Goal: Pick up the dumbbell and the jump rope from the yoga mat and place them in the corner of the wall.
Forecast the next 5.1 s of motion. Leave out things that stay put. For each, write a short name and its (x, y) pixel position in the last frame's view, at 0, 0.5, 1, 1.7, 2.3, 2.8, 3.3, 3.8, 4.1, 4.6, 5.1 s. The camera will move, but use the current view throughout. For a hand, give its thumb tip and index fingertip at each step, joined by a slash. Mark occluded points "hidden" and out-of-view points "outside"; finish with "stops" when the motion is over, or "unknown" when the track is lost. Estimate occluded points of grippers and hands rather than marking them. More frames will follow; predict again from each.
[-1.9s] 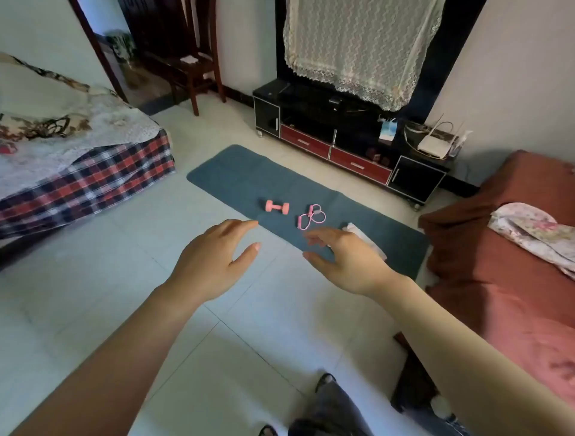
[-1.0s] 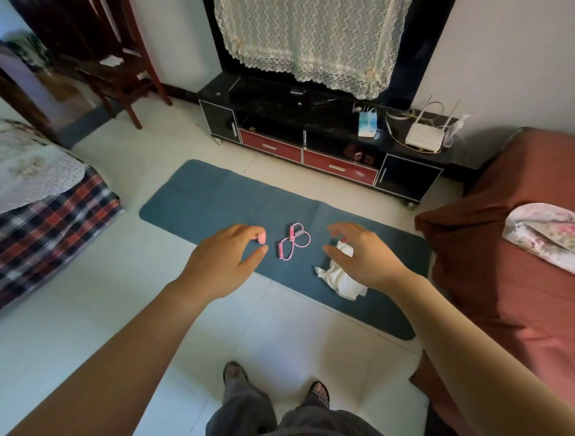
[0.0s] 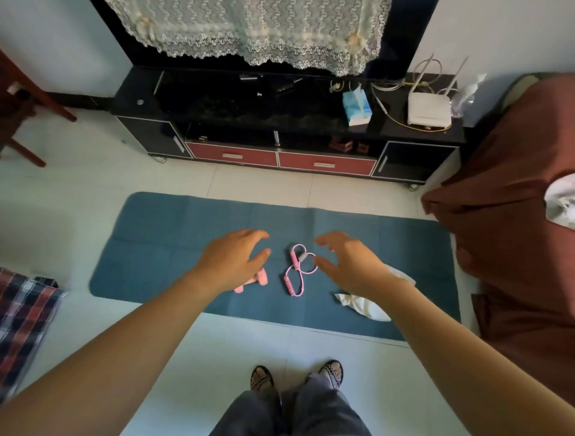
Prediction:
pink dumbbell: (252, 280) (252, 280) (252, 280) (252, 280) (252, 280) (250, 279) (251, 279) (251, 279) (252, 279) (249, 277) (242, 273)
pink jump rope: (298, 269) (298, 269) (298, 269) (298, 269) (298, 269) (297, 271) (295, 277) (293, 275) (292, 277) (294, 275) (285, 274)
left hand: (268, 246)/(268, 233) (250, 249)/(251, 241) (257, 265)/(258, 258) (255, 277)/(252, 267) (260, 277)/(257, 265) (259, 277)/(255, 268) (260, 281)/(256, 272) (257, 281)/(253, 273) (254, 281)/(251, 276) (253, 280)/(252, 275) (247, 276)/(243, 269)
right hand: (315, 256)/(314, 240) (279, 257)/(280, 250) (277, 263)/(278, 261) (283, 276)/(286, 269) (280, 281)/(291, 266) (284, 285)/(294, 272) (285, 284)/(291, 275) (282, 288)/(290, 273) (283, 288)/(287, 276) (285, 284)/(288, 271) (280, 280)/(281, 267)

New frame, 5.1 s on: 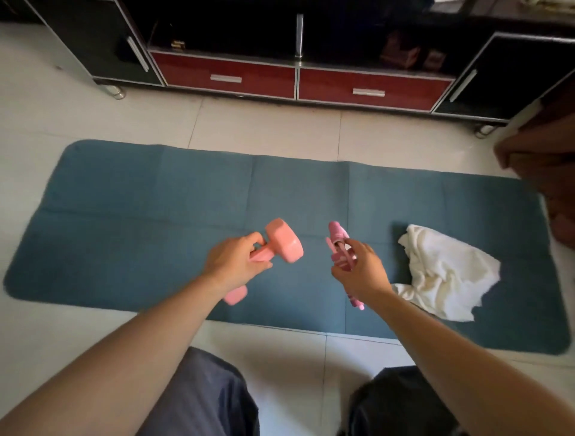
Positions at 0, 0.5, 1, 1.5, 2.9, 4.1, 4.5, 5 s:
pink dumbbell: (261, 256) hidden hidden hidden hidden outside outside outside
pink jump rope: (342, 255) hidden hidden hidden hidden outside outside outside

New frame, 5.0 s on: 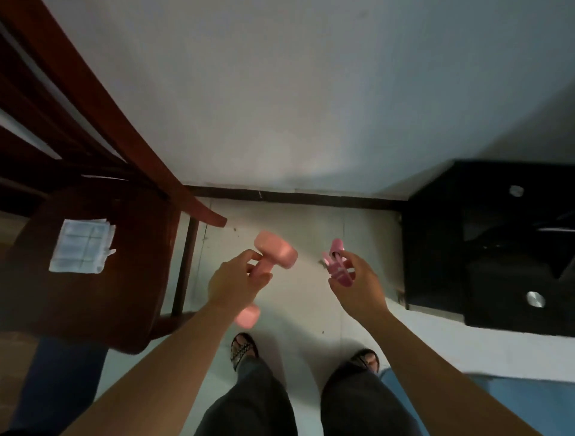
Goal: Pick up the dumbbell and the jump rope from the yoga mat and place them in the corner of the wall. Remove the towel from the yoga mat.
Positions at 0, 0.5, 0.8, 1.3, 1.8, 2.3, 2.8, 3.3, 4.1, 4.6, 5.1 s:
pink dumbbell: (261, 271) (273, 251) (277, 246) (278, 240) (278, 242) (277, 244) (283, 235) (284, 236) (289, 242) stops
pink jump rope: (339, 264) (308, 239) (306, 240) (304, 236) (305, 238) (303, 245) (310, 239) (305, 243) (311, 253) stops
left hand: (272, 272)/(262, 260) (277, 252)/(275, 245) (280, 247)/(278, 240) (281, 241)/(279, 235) (279, 247)/(276, 235) (277, 257)/(268, 242) (289, 244)/(277, 239) (289, 249)/(277, 238) (288, 238)/(280, 225) (297, 240)/(295, 225) (337, 280)/(343, 238)
right hand: (334, 276)/(334, 253) (310, 242)/(309, 231) (310, 240)/(308, 231) (309, 241)/(308, 229) (309, 242)/(308, 230) (308, 251)/(305, 239) (311, 241)/(312, 229) (306, 251)/(310, 237) (307, 245)/(310, 233) (315, 258)/(322, 246) (359, 329)/(388, 293)

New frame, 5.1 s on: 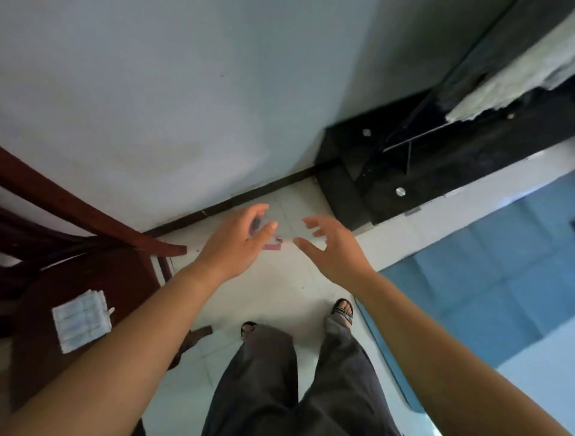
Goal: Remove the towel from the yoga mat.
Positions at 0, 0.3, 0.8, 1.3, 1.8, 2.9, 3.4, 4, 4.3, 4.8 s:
left hand: (274, 222)/(270, 205) (348, 259)/(340, 234) outside outside outside outside outside outside outside outside
right hand: (293, 238)/(301, 219) (381, 289)/(387, 259) outside outside outside outside outside outside outside outside

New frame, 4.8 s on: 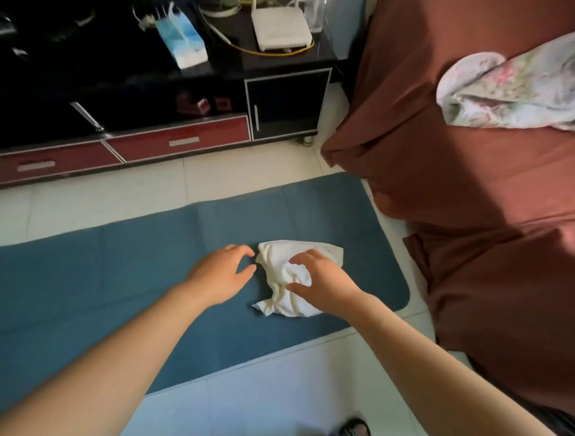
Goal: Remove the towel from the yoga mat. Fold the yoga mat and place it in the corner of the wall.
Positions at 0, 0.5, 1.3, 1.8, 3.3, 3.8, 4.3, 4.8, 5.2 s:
white towel: (295, 276) (295, 276) (312, 298) (384, 342) (410, 375) (410, 375) hidden hidden hidden
left hand: (255, 262)/(253, 252) (268, 289)/(267, 279) (277, 300)/(276, 289) (340, 321)/(341, 308) (313, 321)/(313, 308) (263, 343)/(261, 326) (261, 354)/(256, 332) (261, 355)/(259, 330) (253, 347)/(255, 334)
right hand: (287, 283)/(290, 258) (285, 288)/(288, 260) (314, 308)/(314, 294) (394, 347)/(395, 337) (347, 327)/(345, 310) (298, 338)/(289, 317) (289, 345)/(279, 324) (296, 351)/(291, 336) (287, 330)/(287, 329)

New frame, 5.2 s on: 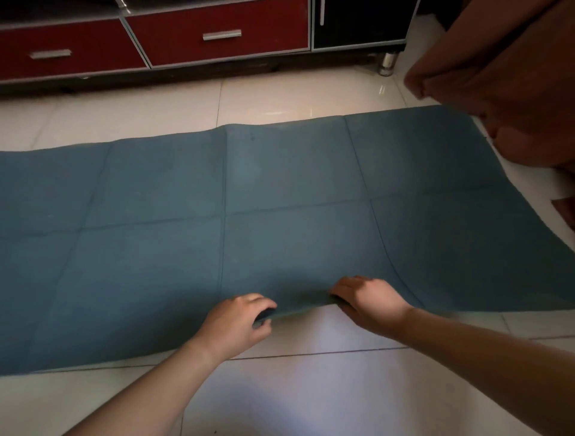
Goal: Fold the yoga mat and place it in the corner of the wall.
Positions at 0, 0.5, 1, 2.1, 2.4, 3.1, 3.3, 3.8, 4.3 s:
blue and green yoga mat: (211, 229) (194, 217) (197, 199) (203, 209) (200, 204) (207, 195) (215, 191) (230, 193) (234, 202)
left hand: (269, 318)/(278, 301) (188, 288)/(195, 280) (154, 247)/(156, 240) (104, 257)/(128, 241) (131, 203)/(125, 192) (121, 164)/(108, 138) (135, 135)/(123, 108) (162, 129)/(162, 98) (193, 204)/(200, 177)
right hand: (338, 301)/(337, 304) (338, 270)/(339, 268) (287, 210)/(282, 205) (269, 230)/(265, 220) (239, 169)/(247, 160) (250, 122)/(250, 97) (273, 120)/(267, 90) (276, 115)/(277, 75) (239, 195)/(242, 167)

